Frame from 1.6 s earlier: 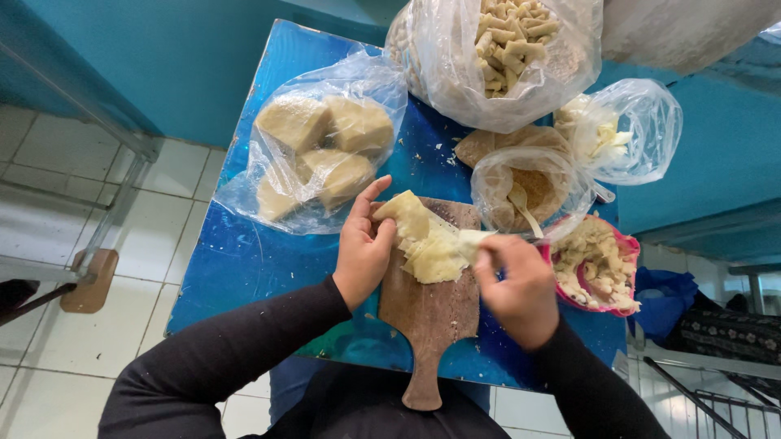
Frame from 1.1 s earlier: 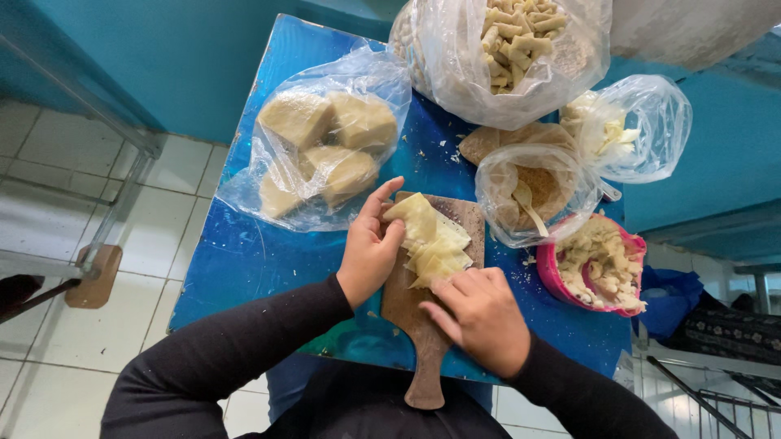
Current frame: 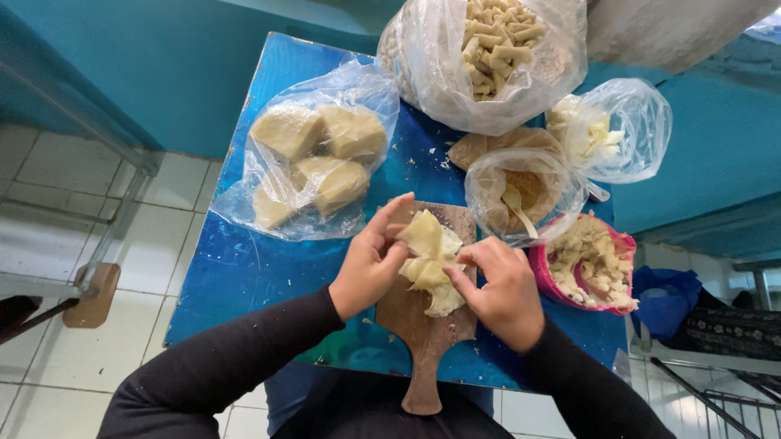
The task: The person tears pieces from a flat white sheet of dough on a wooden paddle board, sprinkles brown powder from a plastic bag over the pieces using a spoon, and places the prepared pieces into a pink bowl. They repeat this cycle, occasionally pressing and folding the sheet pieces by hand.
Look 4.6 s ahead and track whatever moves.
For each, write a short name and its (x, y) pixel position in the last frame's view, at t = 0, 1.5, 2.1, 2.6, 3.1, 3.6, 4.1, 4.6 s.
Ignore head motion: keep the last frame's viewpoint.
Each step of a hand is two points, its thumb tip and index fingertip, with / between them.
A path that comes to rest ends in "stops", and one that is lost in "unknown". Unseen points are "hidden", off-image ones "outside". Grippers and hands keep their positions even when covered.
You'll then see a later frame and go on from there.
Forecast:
thin pale dough sheet: (427, 252) (464, 286) (486, 271) (429, 306) (439, 309) stops
thin wedge-shaped dough sheet: (421, 239) (416, 298) (391, 308) (383, 302) (408, 308) (387, 309) (413, 315) (385, 319)
left hand: (405, 244)/(410, 195) (395, 308)/(395, 273) (371, 306)/(382, 279) (357, 296)/(362, 283) (394, 317)/(386, 289) (365, 311)/(363, 277) (400, 322)/(401, 292) (364, 311)/(362, 285)
right hand: (449, 273)/(459, 264) (508, 279)/(494, 279) (499, 281)/(496, 277) (437, 333)/(435, 318) (433, 338)/(433, 321) (453, 320)/(459, 314) (421, 336)/(421, 321) (480, 301)/(471, 292)

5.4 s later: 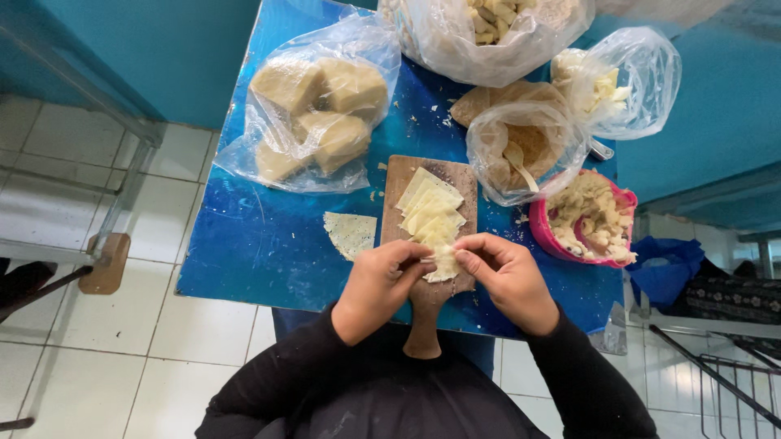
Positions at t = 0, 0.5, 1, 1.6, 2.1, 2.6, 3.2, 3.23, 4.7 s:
small crumpled dough scrap: (444, 255) (476, 239) (403, 264) (367, 239) (337, 217) stops
left hand: (432, 267)/(429, 252) (349, 243)/(369, 219) (403, 277)/(405, 251) (341, 246)/(358, 211) (452, 323)/(460, 275) (438, 311)/(455, 267) (435, 276)/(430, 236) (433, 274)/(428, 234) (421, 260)/(410, 212)
right hand: (462, 258)/(455, 251) (492, 241)/(480, 228) (414, 268)/(411, 258) (571, 276)/(585, 244) (575, 273)/(598, 257) (594, 269)/(604, 252) (578, 271)/(590, 247) (578, 269)/(586, 246) (469, 214)/(436, 192)

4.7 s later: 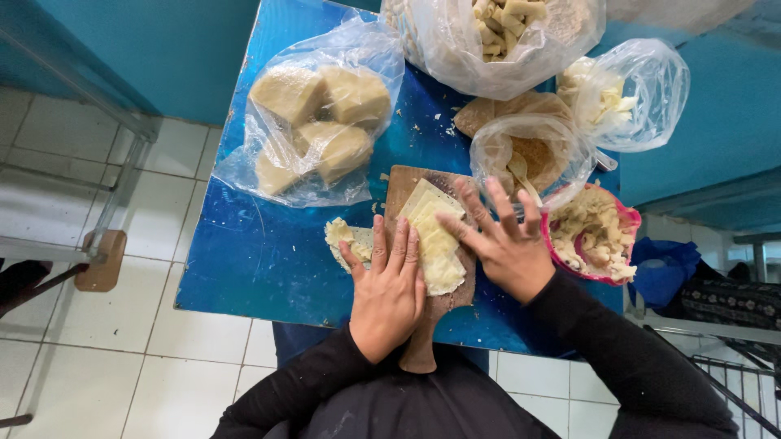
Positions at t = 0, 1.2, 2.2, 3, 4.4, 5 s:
right hand: (469, 232)/(437, 211) (457, 201)/(426, 179) (469, 228)/(437, 191) (458, 212)/(423, 186) (472, 272)/(433, 252) (488, 282)/(451, 264)

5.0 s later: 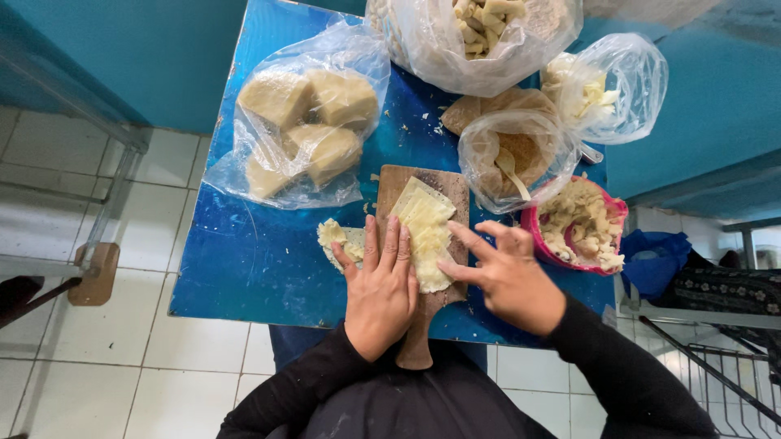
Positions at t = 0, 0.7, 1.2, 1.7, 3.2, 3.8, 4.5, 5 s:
white plastic spoon: (511, 172) (514, 140) (535, 165) hidden (561, 141) (554, 147) (462, 259) (450, 284)
left hand: (413, 273)/(401, 227) (416, 266)/(400, 224) (473, 214)/(473, 209) (503, 162)/(501, 152) (465, 168)/(465, 134) (373, 222)/(371, 215) (381, 235)/(379, 219) (395, 237)/(391, 243)
right hand: (481, 277)/(444, 261) (528, 147)/(531, 142) (560, 176)/(551, 174) (551, 150)/(548, 144) (586, 137)/(580, 133) (597, 147)/(590, 144) (507, 258)/(497, 249) (502, 319)/(477, 302)

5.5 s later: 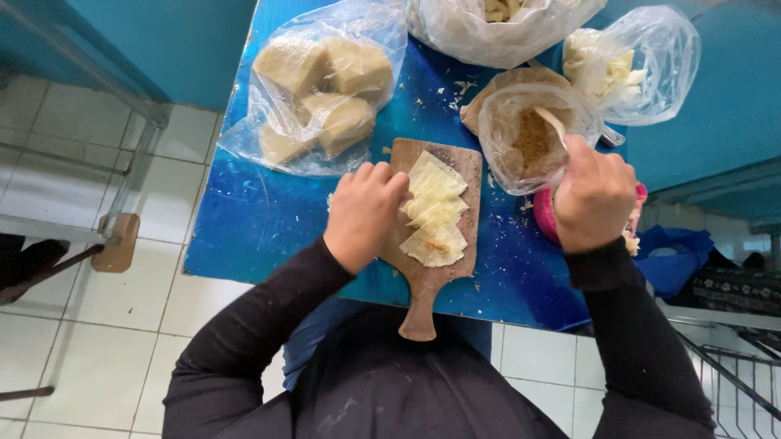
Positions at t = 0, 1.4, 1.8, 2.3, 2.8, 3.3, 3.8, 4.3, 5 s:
white plastic spoon: (554, 124) (526, 135) stops
left hand: (404, 201)/(400, 193) (377, 225)/(386, 195) (423, 242)/(425, 239) (415, 248)/(401, 237) (421, 243)/(417, 236) (431, 246)/(431, 229) (435, 252)/(437, 242) (434, 252)/(433, 245) (431, 263)/(437, 248)
right hand: (573, 164)/(565, 144) (411, 221)/(412, 213) (448, 246)/(453, 242) (449, 248)/(455, 240) (448, 256)/(449, 241) (456, 255)/(464, 253) (456, 256)/(462, 253) (454, 255)/(467, 235) (462, 261)/(454, 246)

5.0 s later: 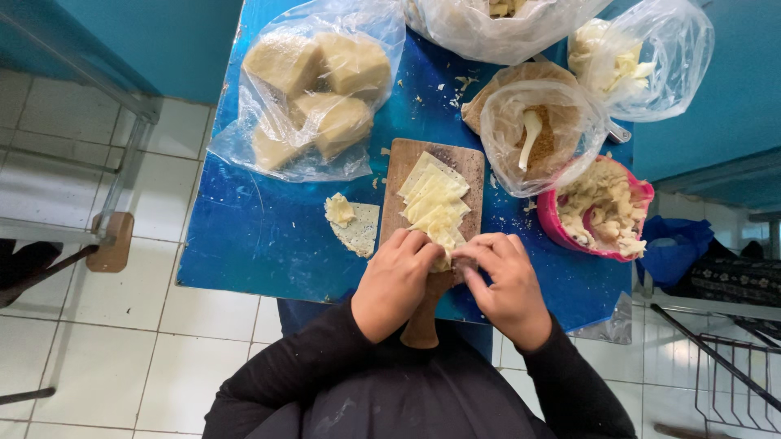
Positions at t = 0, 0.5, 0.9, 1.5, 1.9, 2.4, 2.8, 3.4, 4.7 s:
thin pale dough sheet: (444, 259) (442, 257) (443, 247) (439, 252) (439, 248) (441, 250) (442, 249) (442, 245) (574, 57)
left hand: (433, 270)/(439, 255) (428, 279)/(434, 255) (435, 253)/(434, 240) (415, 258)/(431, 245) (429, 257)/(426, 247) (420, 245)/(435, 237) (419, 244)/(427, 236) (422, 239)/(423, 232) (413, 235)/(427, 214)
right hand: (465, 268)/(457, 253) (452, 255)/(455, 251) (451, 251)/(457, 249) (451, 249)/(449, 246) (452, 252)/(447, 242) (455, 242)/(451, 236) (454, 239)/(452, 233) (456, 234)/(449, 224) (584, 105)/(591, 112)

